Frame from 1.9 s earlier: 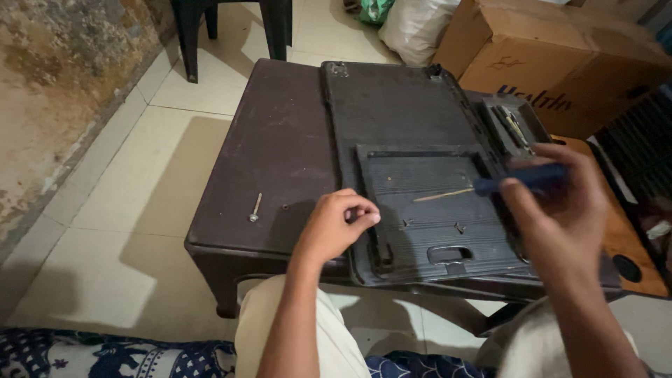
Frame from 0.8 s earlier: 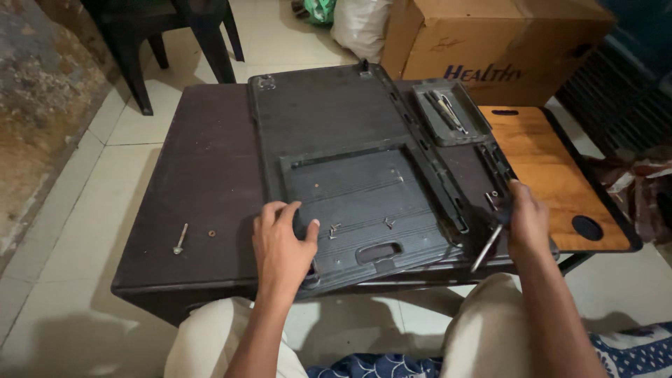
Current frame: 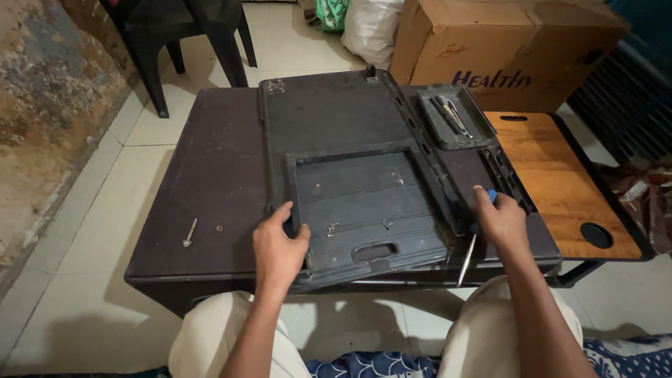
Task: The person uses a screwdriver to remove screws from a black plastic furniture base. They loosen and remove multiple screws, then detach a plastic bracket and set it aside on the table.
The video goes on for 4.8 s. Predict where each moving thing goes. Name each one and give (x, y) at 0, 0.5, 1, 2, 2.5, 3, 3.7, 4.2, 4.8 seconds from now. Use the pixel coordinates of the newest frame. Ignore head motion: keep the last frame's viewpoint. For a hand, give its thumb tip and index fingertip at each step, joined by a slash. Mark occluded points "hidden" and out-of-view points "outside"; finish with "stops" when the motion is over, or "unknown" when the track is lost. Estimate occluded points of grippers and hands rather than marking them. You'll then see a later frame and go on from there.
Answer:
blue-handled screwdriver: (476, 233) (466, 246) (472, 241) (465, 245) (477, 243) (340, 245) (322, 230) (343, 237) (395, 205)
small black plastic bracket: (290, 228) (290, 228) (290, 228) (265, 256) (268, 256) (262, 255) (244, 268) (258, 240) (315, 207)
left hand: (304, 226)/(289, 203) (289, 222)/(277, 197) (289, 219)/(274, 199) (288, 249)/(267, 233) (291, 261)/(272, 234) (287, 255)/(263, 229) (255, 279)/(231, 242) (249, 249)/(252, 223) (296, 206)/(314, 196)
right hand: (478, 188)/(481, 205) (464, 199)/(473, 217) (473, 200)/(469, 218) (469, 201)/(471, 216) (478, 193)/(480, 214) (329, 255)/(310, 229) (297, 238)/(271, 225) (305, 215)/(304, 201) (435, 231)/(430, 201)

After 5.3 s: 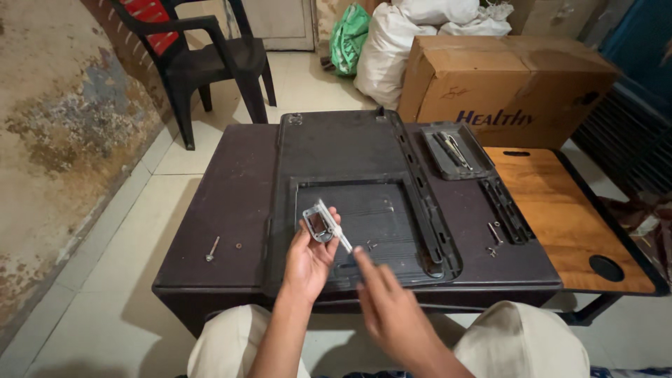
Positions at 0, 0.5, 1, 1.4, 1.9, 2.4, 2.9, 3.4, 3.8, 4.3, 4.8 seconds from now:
blue-handled screwdriver: (353, 255) (351, 245) (368, 248) (362, 255) (359, 261) (361, 262) (363, 261) (394, 233) (393, 229) (426, 205) (456, 213)
small black plastic bracket: (319, 224) (312, 225) (316, 226) (317, 230) (307, 228) (310, 232) (317, 234) (256, 221) (227, 212) stops
left hand: (303, 221)/(320, 213) (301, 220)/(315, 217) (314, 232)/(314, 211) (317, 241)/(311, 196) (303, 231)/(290, 194) (301, 230)/(294, 195) (312, 234)/(307, 199) (274, 217)/(258, 200) (233, 211)/(220, 205) (271, 233)/(251, 227) (272, 270)/(267, 251)
right hand: (361, 291)/(362, 249) (358, 282)/(362, 250) (386, 280)/(380, 248) (384, 283)/(372, 255) (377, 280)/(367, 252) (377, 282)/(372, 253) (375, 282)/(372, 256) (405, 252)/(407, 233) (403, 247)/(406, 229) (430, 228)/(441, 208) (454, 233)/(459, 224)

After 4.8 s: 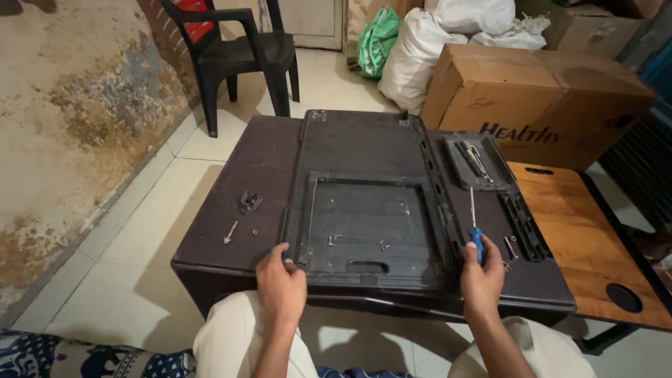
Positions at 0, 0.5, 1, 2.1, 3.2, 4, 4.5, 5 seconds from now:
blue-handled screwdriver: (475, 228) (471, 229) (379, 228) (331, 290) (284, 241) (282, 230) (283, 232) (280, 235)
left hand: (289, 264)/(285, 245) (292, 260)/(284, 242) (317, 248)/(317, 234) (305, 261)/(291, 257) (289, 225)/(306, 244) (291, 212)/(306, 234) (290, 215)/(306, 235) (287, 217)/(306, 235)
right hand: (471, 247)/(476, 239) (469, 247)/(474, 238) (384, 264)/(392, 237) (343, 315)/(343, 286) (309, 299)/(317, 263) (300, 282)/(307, 242) (295, 287)/(300, 252) (304, 306)/(302, 271)

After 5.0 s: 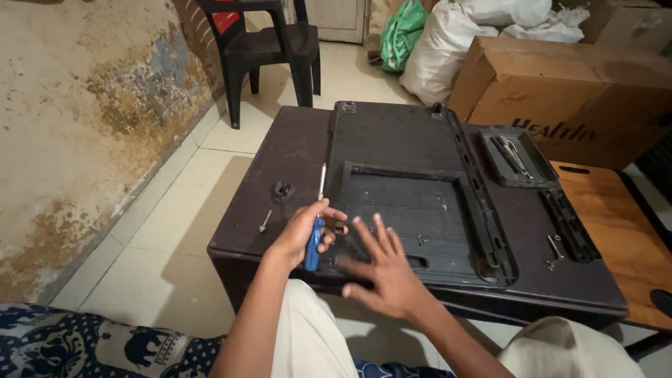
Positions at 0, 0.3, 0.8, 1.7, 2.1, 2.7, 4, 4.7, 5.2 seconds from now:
left hand: (324, 200)/(342, 219) (321, 199)/(341, 217) (321, 204)/(340, 220) (339, 211)/(348, 232) (341, 208)/(349, 229) (340, 205)/(350, 222) stops
right hand: (343, 289)/(339, 255) (343, 282)/(347, 244) (358, 285)/(361, 268) (386, 235)/(385, 225) (383, 234)/(380, 227) (352, 269)/(349, 259) (363, 269)/(347, 250) (351, 269)/(344, 261) (346, 274)/(337, 263)

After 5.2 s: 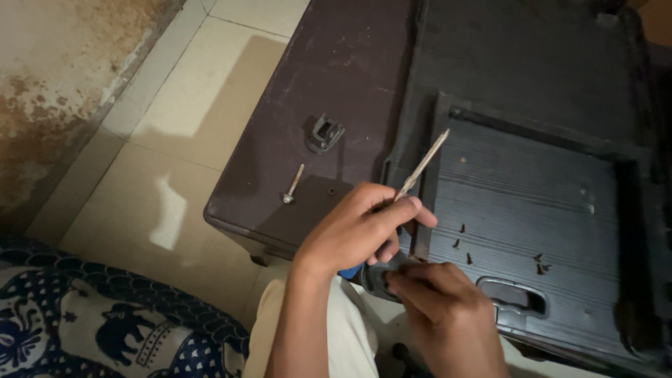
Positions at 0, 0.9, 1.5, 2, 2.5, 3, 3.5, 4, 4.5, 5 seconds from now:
blue-handled screwdriver: (395, 203) (391, 215) (414, 221) (430, 255) (578, 310) outside outside outside outside outside
black plastic table base: (529, 144) (529, 144) (534, 162) (561, 185) (585, 201) (610, 204) (600, 195) (573, 180) (549, 184) (555, 190)
left hand: (416, 203)/(427, 227) (414, 213)/(416, 234) (434, 248)/(411, 227) (455, 262)/(429, 248) (577, 291)/(589, 291) outside outside (610, 345)/(621, 315) (614, 364)/(608, 327) (591, 358)/(621, 330)
right hand: (404, 292)/(394, 277) (562, 248)/(558, 229) outside outside outside/(671, 364) outside outside outside outside outside

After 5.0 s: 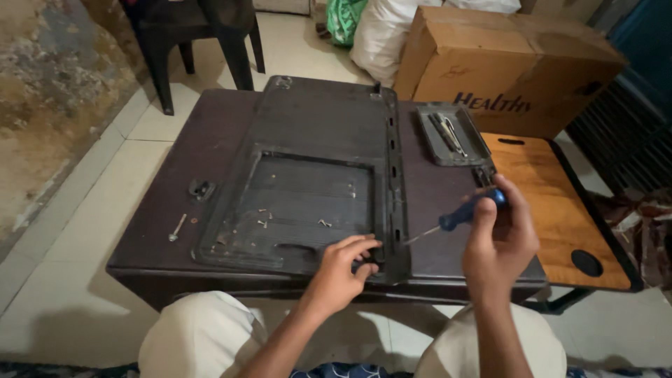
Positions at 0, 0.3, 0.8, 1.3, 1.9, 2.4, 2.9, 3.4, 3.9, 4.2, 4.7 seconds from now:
blue-handled screwdriver: (447, 223) (441, 239) (428, 239) (415, 238) (410, 236) (411, 231) (425, 248) (439, 245) (409, 222) (413, 228) (422, 246)
left hand: (372, 266)/(378, 241) (374, 266)/(376, 236) (376, 265)/(378, 237) (375, 266)/(378, 237) (376, 265)/(378, 235) (409, 231)/(423, 221) (422, 252)/(432, 241) (418, 252)/(434, 235) (396, 249)/(412, 231) (406, 250)/(417, 236) (419, 260)/(422, 235)
right hand: (485, 197)/(495, 178) (471, 223)/(479, 203) (455, 222)/(460, 204) (435, 223)/(434, 205) (412, 228)/(416, 206) (417, 233)/(405, 215) (451, 189)/(452, 236) (458, 201)/(459, 211) (410, 216)/(423, 194) (432, 227)/(421, 202) (457, 238)/(437, 212)

